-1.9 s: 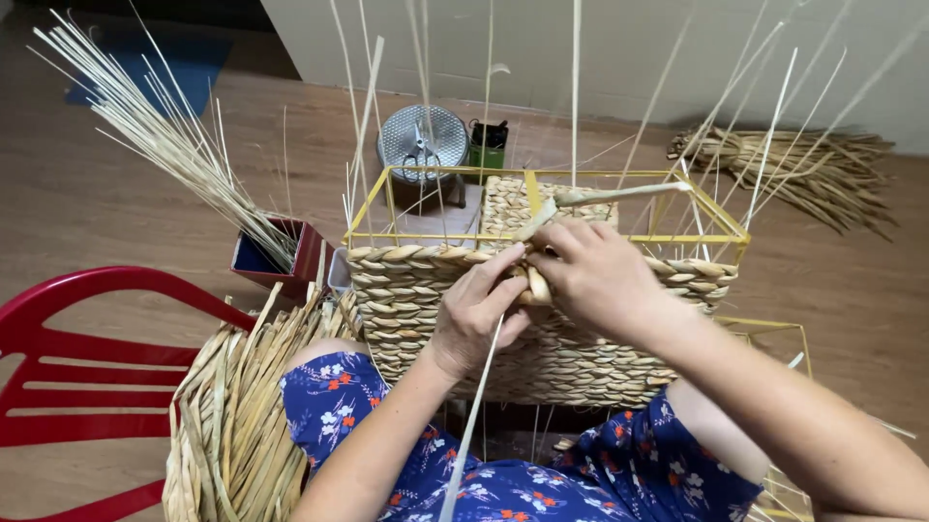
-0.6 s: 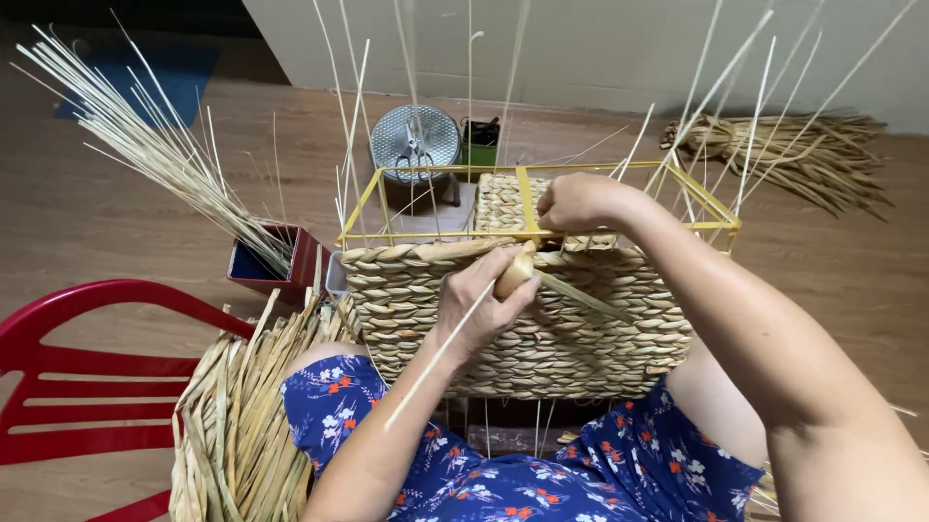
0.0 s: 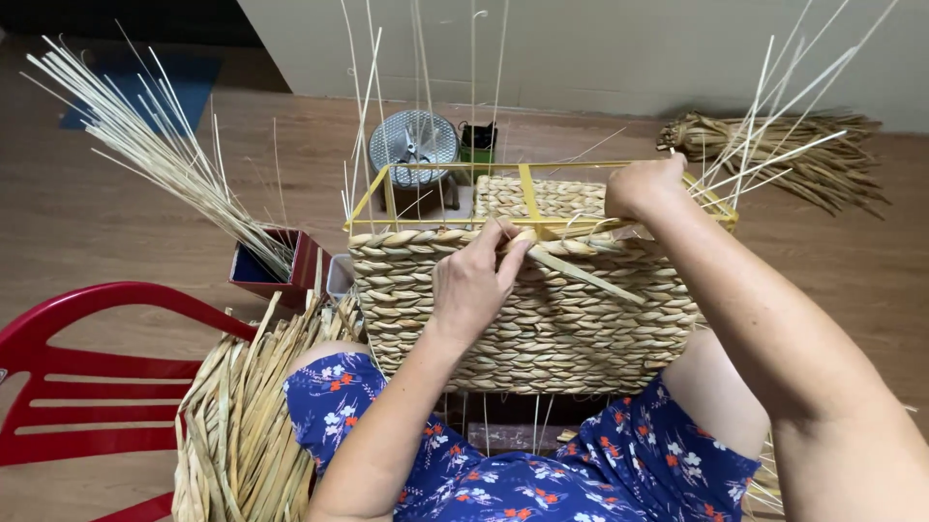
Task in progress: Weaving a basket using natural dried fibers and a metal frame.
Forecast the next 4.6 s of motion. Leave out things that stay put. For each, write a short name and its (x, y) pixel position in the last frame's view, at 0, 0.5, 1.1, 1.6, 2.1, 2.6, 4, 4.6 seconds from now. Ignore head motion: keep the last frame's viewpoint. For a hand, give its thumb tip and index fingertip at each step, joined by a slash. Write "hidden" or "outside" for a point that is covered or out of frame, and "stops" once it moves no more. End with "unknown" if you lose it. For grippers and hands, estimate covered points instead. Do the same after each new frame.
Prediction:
long thick dried fiber strand: (595, 228) (582, 231) (599, 234) (594, 244) (588, 240) (567, 235) (675, 315) (680, 332)
short greenish dried fiber strand: (585, 276) (583, 290) (588, 293) (580, 302) (588, 300) (573, 299) (573, 276) (573, 276)
left hand: (524, 241)/(509, 238) (535, 261)/(537, 246) (561, 229)/(560, 217) (544, 247)/(568, 240) (563, 249)/(561, 240) (542, 253)/(536, 229) (355, 284)/(347, 268) (349, 294)/(357, 293)
right hand: (625, 203)/(627, 192) (565, 226)/(544, 212) (592, 219)/(571, 222) (565, 210)/(555, 223) (582, 189)/(575, 181) (731, 259)/(739, 239) (692, 252)/(679, 241) (618, 296)/(658, 241)

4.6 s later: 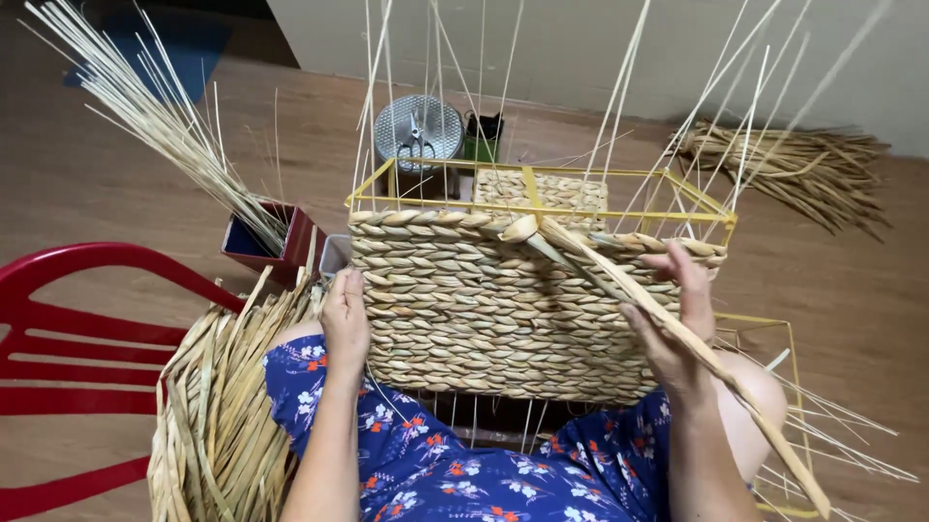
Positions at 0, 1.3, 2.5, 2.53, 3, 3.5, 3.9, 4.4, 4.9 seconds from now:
long thick dried fiber strand: (690, 341) (730, 313) (723, 304) (721, 302) (710, 329) (613, 291) (638, 315) (681, 311) (785, 261)
short greenish dried fiber strand: (578, 270) (578, 270) (606, 278) (604, 276) (579, 221) (601, 240) (611, 241) (617, 243) (620, 256)
left hand: (353, 274)/(361, 274) (426, 263)/(427, 245) (520, 271)/(564, 236) (520, 270)/(563, 237) (544, 238)/(555, 225) (568, 228)/(565, 219) (570, 226)/(582, 213) (578, 248)/(586, 216) (577, 236)/(577, 222)
right hand: (628, 298)/(675, 245) (698, 283)/(687, 268) (602, 318)/(618, 284) (603, 312)/(620, 276) (587, 236)/(587, 205) (610, 254)/(618, 217) (640, 251)/(652, 243) (636, 302)/(643, 282) (618, 230)/(622, 196)

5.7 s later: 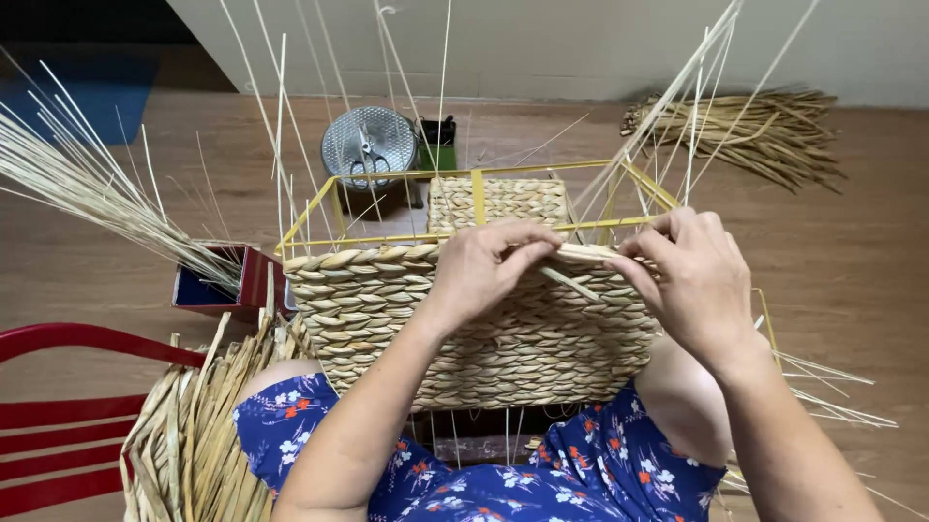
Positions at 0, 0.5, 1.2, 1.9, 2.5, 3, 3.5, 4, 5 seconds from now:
woven basket on yellow metal frame: (482, 296) (480, 293) (482, 293) (480, 286) (485, 293) (505, 290) (518, 286) (501, 295) (472, 293)
long thick dried fiber strand: (610, 257) (654, 274) (578, 233) (579, 282) (579, 282) (579, 282) (579, 282) (579, 282) (656, 315)
short greenish dried fiber strand: (570, 283) (567, 274) (569, 242) (586, 241) (573, 241) (597, 247) (617, 250) (608, 256) hidden
thin golden dried fiber strand: hidden hidden hidden hidden hidden hidden (220, 386) (188, 345) (797, 392)
left hand: (549, 248)/(552, 234) (526, 256)/(531, 226) (554, 239)/(551, 231) (499, 294)/(493, 256) (160, 412)/(187, 373) (135, 324)/(135, 321) (250, 347)/(245, 348) (202, 328)/(202, 317) (548, 260)/(550, 231)
right hand: (614, 261)/(631, 248) (594, 283)/(603, 268) (571, 256)/(568, 241) (594, 241)/(606, 240) (596, 243)/(605, 246) (639, 264)/(641, 266) (665, 284)/(668, 283) (670, 282)/(671, 275) (777, 303)/(771, 293)

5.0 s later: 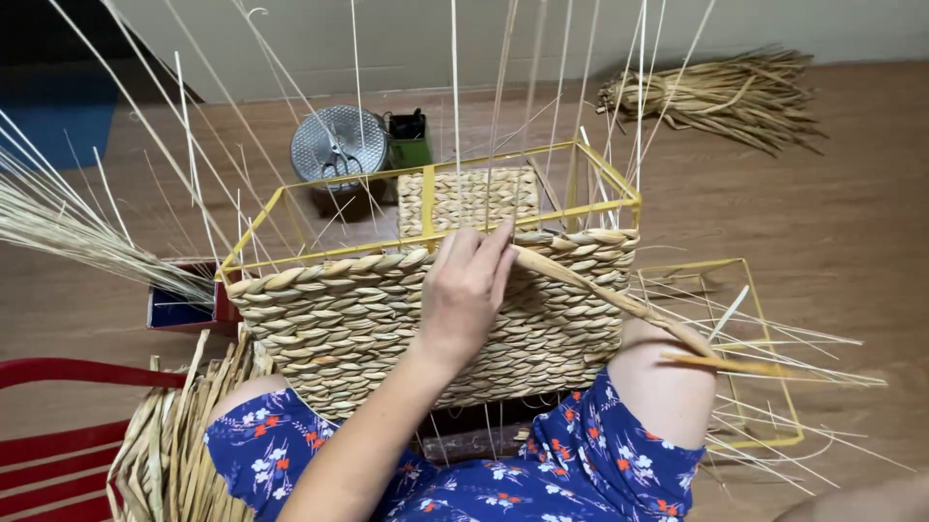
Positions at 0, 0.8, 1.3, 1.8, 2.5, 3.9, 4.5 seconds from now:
long thick dried fiber strand: (624, 302) (555, 284) (554, 285) (568, 246) (687, 225) (643, 238) (668, 239)
thin golden dried fiber strand: (769, 371) (530, 250) (561, 262) (557, 260) (600, 268) (590, 297) (559, 252)
left hand: (514, 254)/(512, 225) (512, 276)/(511, 263) (516, 239)/(506, 221) (548, 264)/(550, 248) (525, 243)/(522, 230) (536, 233)/(548, 222) (551, 229)/(552, 219)
right hand: (745, 280)/(738, 270) (533, 259)/(530, 229) (564, 292)/(579, 267) (581, 252)/(583, 241) (625, 254)/(625, 252) (621, 244)/(649, 234) (565, 266)/(561, 240)

